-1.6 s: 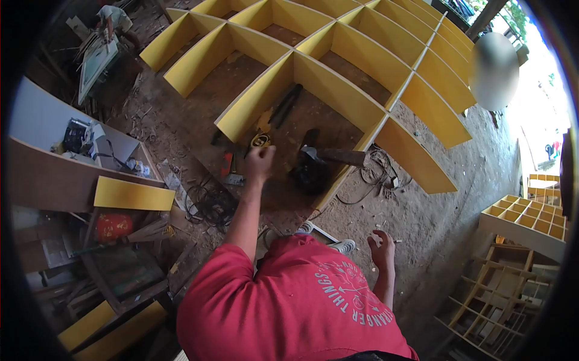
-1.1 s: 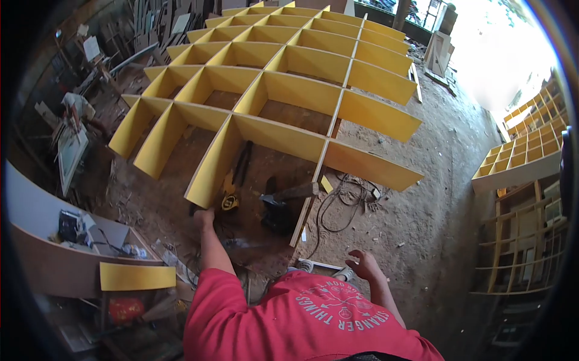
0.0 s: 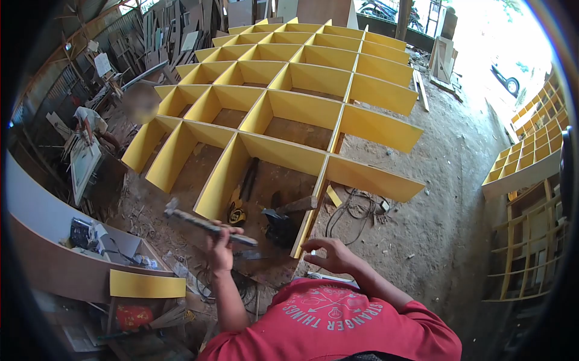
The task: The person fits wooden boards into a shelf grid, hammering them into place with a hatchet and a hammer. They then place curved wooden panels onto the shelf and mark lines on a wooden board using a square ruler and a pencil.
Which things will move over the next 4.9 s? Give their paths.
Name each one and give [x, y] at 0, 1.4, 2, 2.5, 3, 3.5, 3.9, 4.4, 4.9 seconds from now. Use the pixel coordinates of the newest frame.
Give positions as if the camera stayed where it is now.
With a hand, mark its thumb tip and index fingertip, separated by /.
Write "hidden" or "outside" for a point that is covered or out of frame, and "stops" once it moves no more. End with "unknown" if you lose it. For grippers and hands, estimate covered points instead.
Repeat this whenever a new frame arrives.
metal-handled hammer: [210, 227] [319, 246] [310, 248] [302, 251] [299, 239] [302, 238] [305, 238] [303, 243] [308, 245]
black plastic bag: [281, 228] [276, 242] [277, 240] [278, 239] [257, 245] [264, 246] stops
left hand: [224, 229]/[220, 222] [283, 247]/[281, 246] [280, 241]/[281, 239] [280, 236]/[276, 239] [231, 242]/[230, 245] [274, 251]/[275, 248] [275, 240]/[276, 237] [284, 240]/[280, 233] [277, 236]/[277, 232]
right hand: [306, 260]/[304, 245] [323, 268]/[329, 265] [318, 270]/[324, 267] [313, 269]/[318, 265] [311, 263]/[317, 260] [311, 263]/[317, 259] [310, 263]/[316, 257] stops

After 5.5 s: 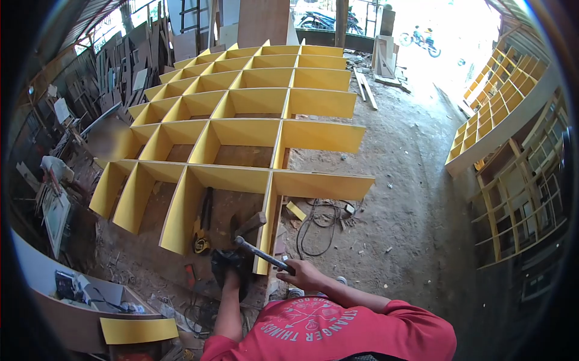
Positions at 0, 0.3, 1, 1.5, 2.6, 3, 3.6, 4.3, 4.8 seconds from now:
metal-handled hammer: [265, 256] [279, 252] [290, 249] [264, 244] [253, 250] [225, 251] [213, 278] hidden hidden
left hand: [236, 255]/[232, 254] [237, 251]/[235, 254] [221, 270]/[220, 267] [225, 274]/[222, 271] [219, 250]/[215, 249] [204, 275]/[200, 271] outside outside outside
right hand: [279, 277]/[282, 267] [296, 271]/[296, 261] [312, 262]/[312, 256] [282, 262]/[283, 254] [258, 273]/[264, 269] [239, 271]/[238, 265] [207, 282]/[209, 281] [159, 347]/[149, 342] outside

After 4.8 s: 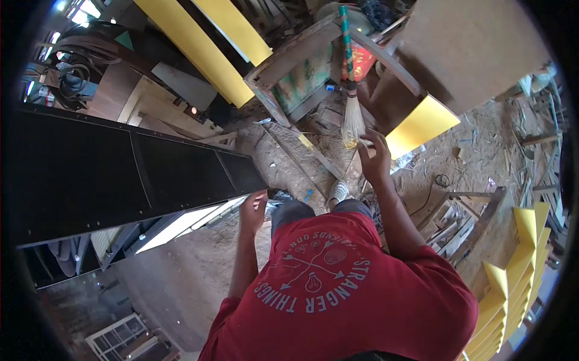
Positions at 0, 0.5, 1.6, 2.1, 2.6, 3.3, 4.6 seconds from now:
long yellow board with bare wood back: [194, 45] [194, 45] [194, 45] [153, 2] outside outside hidden
left hand: [266, 197]/[265, 192] [255, 137]/[256, 137] [197, 72]/[200, 72] [155, 15]/[155, 21] [145, 6]/[149, 11] [141, 10]/[146, 13] [301, 21]/[300, 16]
right hand: [361, 144]/[364, 136] [321, 99]/[324, 97] [275, 52]/[279, 52] [239, 34]/[244, 35] [232, 35]/[234, 33] [208, 9]/[214, 11] [260, 37]/[268, 39]

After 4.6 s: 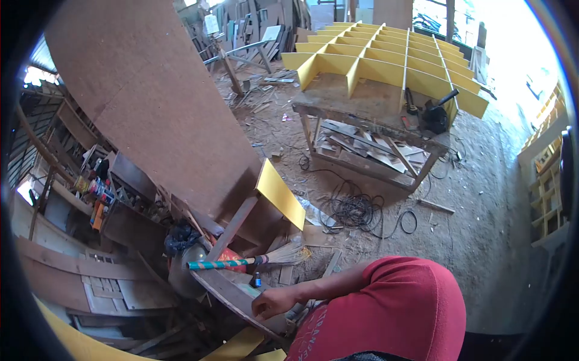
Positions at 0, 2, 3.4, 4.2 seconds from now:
long yellow board with bare wood back: hidden [401, 45] [479, 67] [498, 66]
long yellow board: hidden hidden [476, 57] [494, 61]
left hand: [240, 286]/[228, 291] [389, 84]/[376, 86] [478, 74]/[476, 72] [498, 72]/[498, 69]
right hand: [261, 320]/[259, 316] [416, 52]/[418, 25] [483, 70]/[481, 53] [498, 68]/[497, 56]

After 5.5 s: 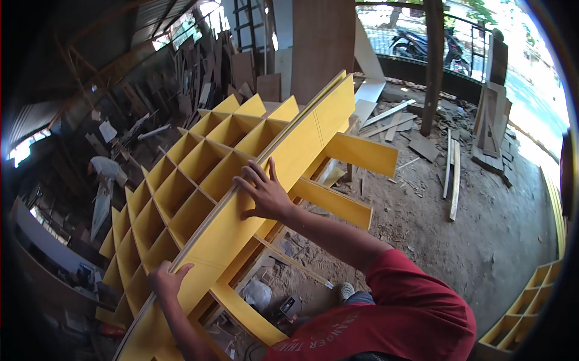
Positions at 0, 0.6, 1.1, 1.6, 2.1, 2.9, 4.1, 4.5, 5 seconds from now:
long yellow board with bare wood back: [237, 217] [230, 197] [230, 194] [219, 202] [205, 206] [230, 198] [260, 199] [260, 198] [296, 212]
long yellow board: [220, 204] [207, 207] [195, 228] [185, 248] [176, 267] stops
left hand: [192, 267]/[171, 275] [186, 236]/[174, 237] [217, 281]/[193, 263] [198, 281]/[180, 272] [172, 274]/[165, 269] [162, 263]/[159, 268] [200, 299]/[188, 297] [177, 286]/[169, 293] [206, 300]/[197, 313]
right hand: [245, 219]/[236, 178] [230, 199]/[224, 168] [258, 219]/[243, 195] [251, 213]/[239, 198] [236, 200]/[234, 190] [232, 188]/[242, 174] [274, 213]/[279, 201] [264, 200]/[277, 183] [267, 215]/[282, 205]

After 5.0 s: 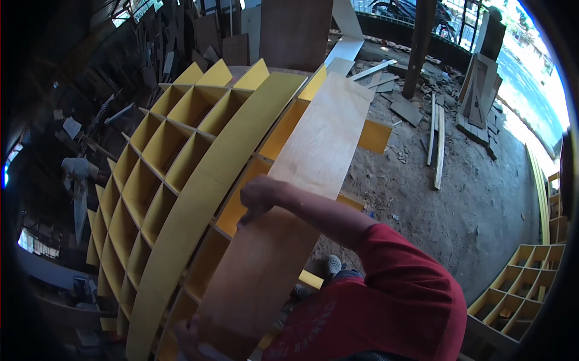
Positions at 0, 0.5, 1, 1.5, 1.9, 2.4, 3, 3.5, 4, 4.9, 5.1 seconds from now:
long yellow board with bare wood back: [276, 230] [279, 249] [257, 289] [221, 317] [216, 345] outside outside outside stops
small flat red box: hidden hidden hidden hidden hidden hidden hidden hidden [125, 351] [128, 343] [114, 345]
left hand: [196, 317]/[191, 329] [210, 311]/[210, 319] [215, 324]/[200, 322] outside outside outside outside outside outside [117, 338]/[118, 336] [120, 344]/[121, 342]
right hand: [241, 228]/[257, 208] [251, 235]/[265, 215] [252, 236]/[244, 219] [238, 335]/[222, 313] outside outside outside outside [129, 360]/[131, 358] [134, 340]/[138, 343] [119, 341]/[123, 343]

